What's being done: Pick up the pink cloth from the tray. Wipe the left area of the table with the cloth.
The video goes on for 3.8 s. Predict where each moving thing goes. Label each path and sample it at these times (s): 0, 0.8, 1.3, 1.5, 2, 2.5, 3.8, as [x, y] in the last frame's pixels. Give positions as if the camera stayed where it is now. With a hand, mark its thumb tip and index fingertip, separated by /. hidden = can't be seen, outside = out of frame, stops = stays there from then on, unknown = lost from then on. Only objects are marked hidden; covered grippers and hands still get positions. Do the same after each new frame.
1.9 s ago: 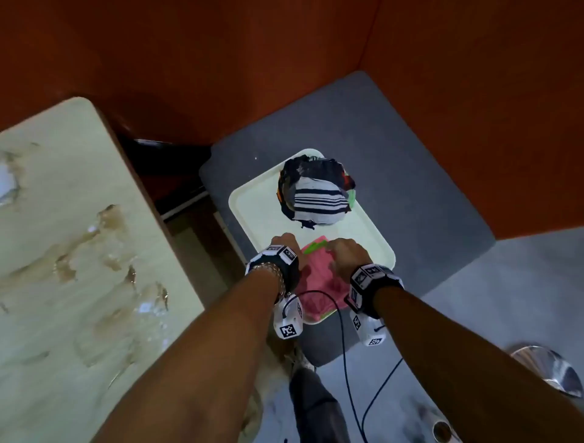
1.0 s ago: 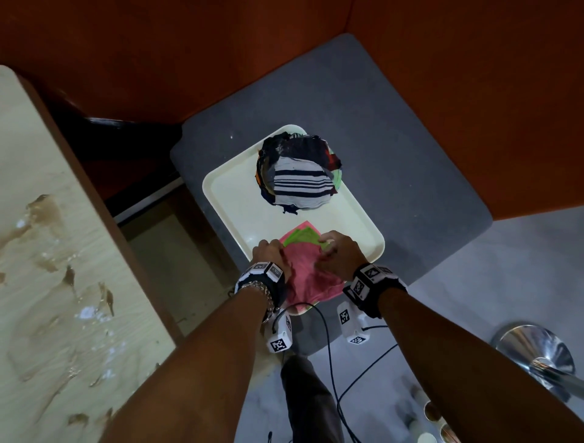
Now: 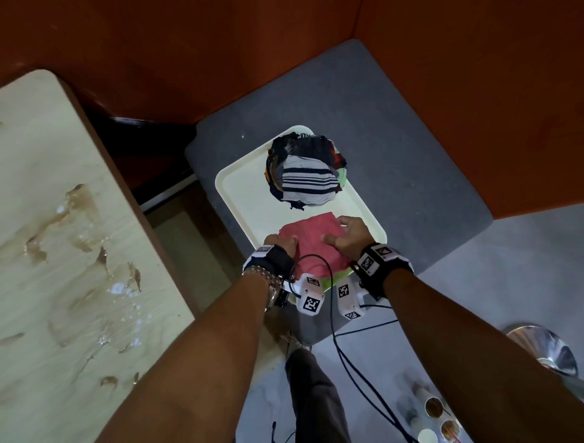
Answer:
pink cloth: [316, 244] [313, 238] [270, 215] [233, 205] [114, 187] [30, 237] outside
left hand: [297, 235]/[288, 245] [307, 219]/[310, 224] [250, 211]/[242, 207] [229, 217]/[226, 223] [109, 224]/[142, 201] outside outside
right hand: [320, 237]/[327, 230] [301, 241]/[302, 211] [283, 207]/[268, 193] [250, 193]/[238, 178] [96, 173]/[126, 166] [55, 217]/[61, 214] outside

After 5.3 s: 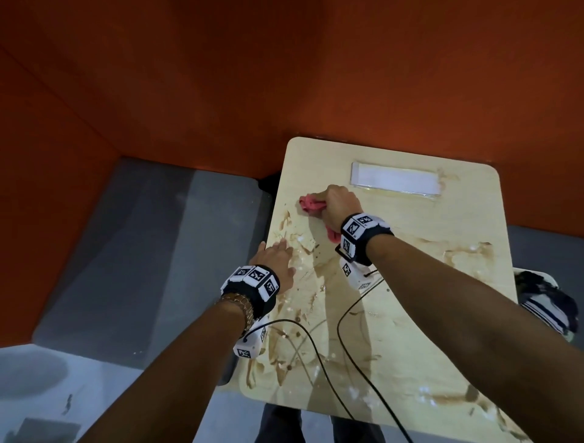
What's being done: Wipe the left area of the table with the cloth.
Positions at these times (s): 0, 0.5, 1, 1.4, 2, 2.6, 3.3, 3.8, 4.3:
pink cloth: [316, 208] [317, 204] [319, 199] [293, 232] [285, 223] [304, 209] [295, 220] [295, 187] [292, 206]
right hand: [312, 209]/[307, 200] [316, 203]/[311, 196] [311, 204]/[312, 194] [298, 234]/[290, 227] [283, 227]/[285, 223] [300, 216]/[300, 205] [306, 238]/[301, 213] [304, 201]/[304, 180] [306, 205]/[292, 201]

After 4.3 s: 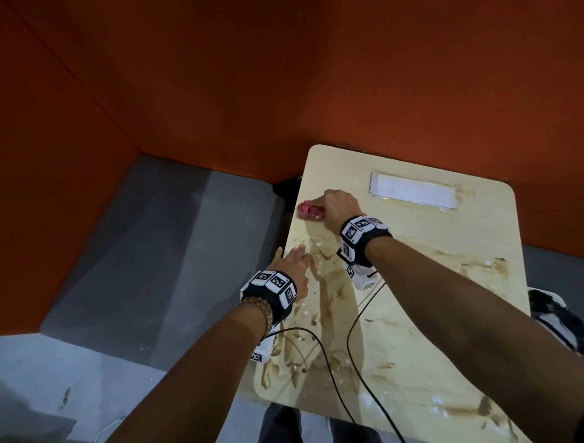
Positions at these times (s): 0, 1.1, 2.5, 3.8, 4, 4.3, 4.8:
pink cloth: [312, 211] [296, 236] [297, 265] [293, 269] [292, 286] [310, 238] [296, 277]
left hand: [304, 278]/[308, 252] [304, 290]/[309, 257] [304, 310]/[301, 281] [293, 334]/[297, 312] [294, 334]/[296, 312] [292, 332]/[296, 304] [295, 339]/[297, 313]
right hand: [326, 211]/[312, 206] [294, 241]/[300, 231] [313, 269]/[314, 265] [290, 272]/[297, 267] [297, 289]/[293, 282] [307, 242]/[316, 240] [296, 286]/[303, 278]

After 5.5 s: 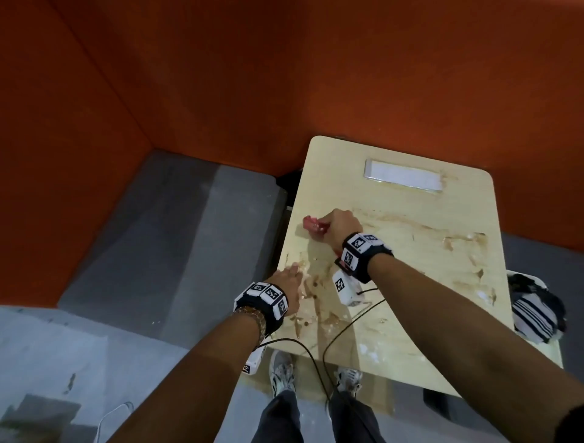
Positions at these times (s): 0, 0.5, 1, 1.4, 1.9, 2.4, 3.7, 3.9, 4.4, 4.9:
pink cloth: [314, 225] [300, 243] [304, 229] [302, 243] [291, 269] [289, 260] [291, 256] [284, 291] [332, 230] [340, 213]
left hand: [296, 293]/[299, 269] [308, 298]/[298, 265] [296, 299]/[294, 264] [301, 299]/[299, 268] [287, 308]/[291, 289] [278, 324]/[283, 303] [277, 333]/[279, 307] [270, 324]/[271, 317] [297, 275]/[299, 260] [304, 279]/[301, 261]
right hand: [312, 236]/[319, 235] [306, 247]/[310, 247] [311, 230]/[313, 234] [302, 252]/[308, 249] [304, 270]/[306, 269] [289, 262]/[302, 262] [301, 262]/[303, 264] [290, 287]/[297, 289] [344, 233]/[331, 228] [341, 213]/[346, 210]

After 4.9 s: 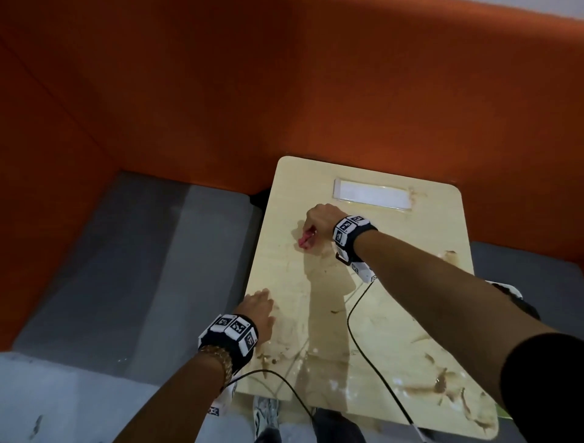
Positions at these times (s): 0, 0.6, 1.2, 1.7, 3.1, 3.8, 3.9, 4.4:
pink cloth: [308, 238] [374, 255] [416, 270] [428, 253] [443, 322] [442, 322] [445, 322] [415, 249]
left hand: [270, 312]/[269, 291] [273, 308]/[263, 300] [341, 290]/[338, 271] [363, 305]/[362, 283] [363, 309]/[363, 282] stops
right hand: [309, 238]/[315, 234] [377, 252]/[383, 253] [424, 272]/[427, 271] [443, 254]/[434, 250] [459, 328]/[451, 322] [457, 328]/[450, 323] [464, 329]/[451, 324] [426, 253]/[422, 252]

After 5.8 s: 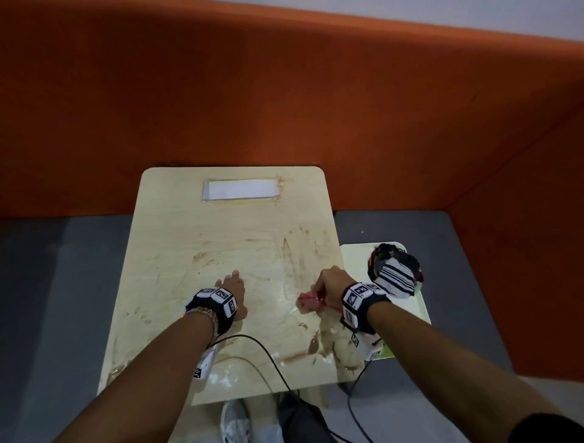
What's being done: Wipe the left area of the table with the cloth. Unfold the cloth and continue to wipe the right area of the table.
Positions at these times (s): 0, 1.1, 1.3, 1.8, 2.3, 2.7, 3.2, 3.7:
pink cloth: [312, 301] [273, 291] [272, 292] [271, 289] [274, 281] [276, 274] [287, 272] [278, 275]
left hand: [245, 304]/[235, 272] [282, 277]/[276, 288] [267, 273]/[268, 283] [255, 279]/[259, 286] [277, 274]/[250, 270] [243, 271]/[245, 274] [275, 264]/[262, 263] [248, 262]/[259, 258]
right hand: [327, 298]/[318, 297] [277, 286]/[279, 279] [275, 281]/[277, 282] [280, 271]/[282, 280] [281, 280]/[284, 276] [300, 278]/[303, 272] [305, 267]/[298, 260] [273, 276]/[288, 252]

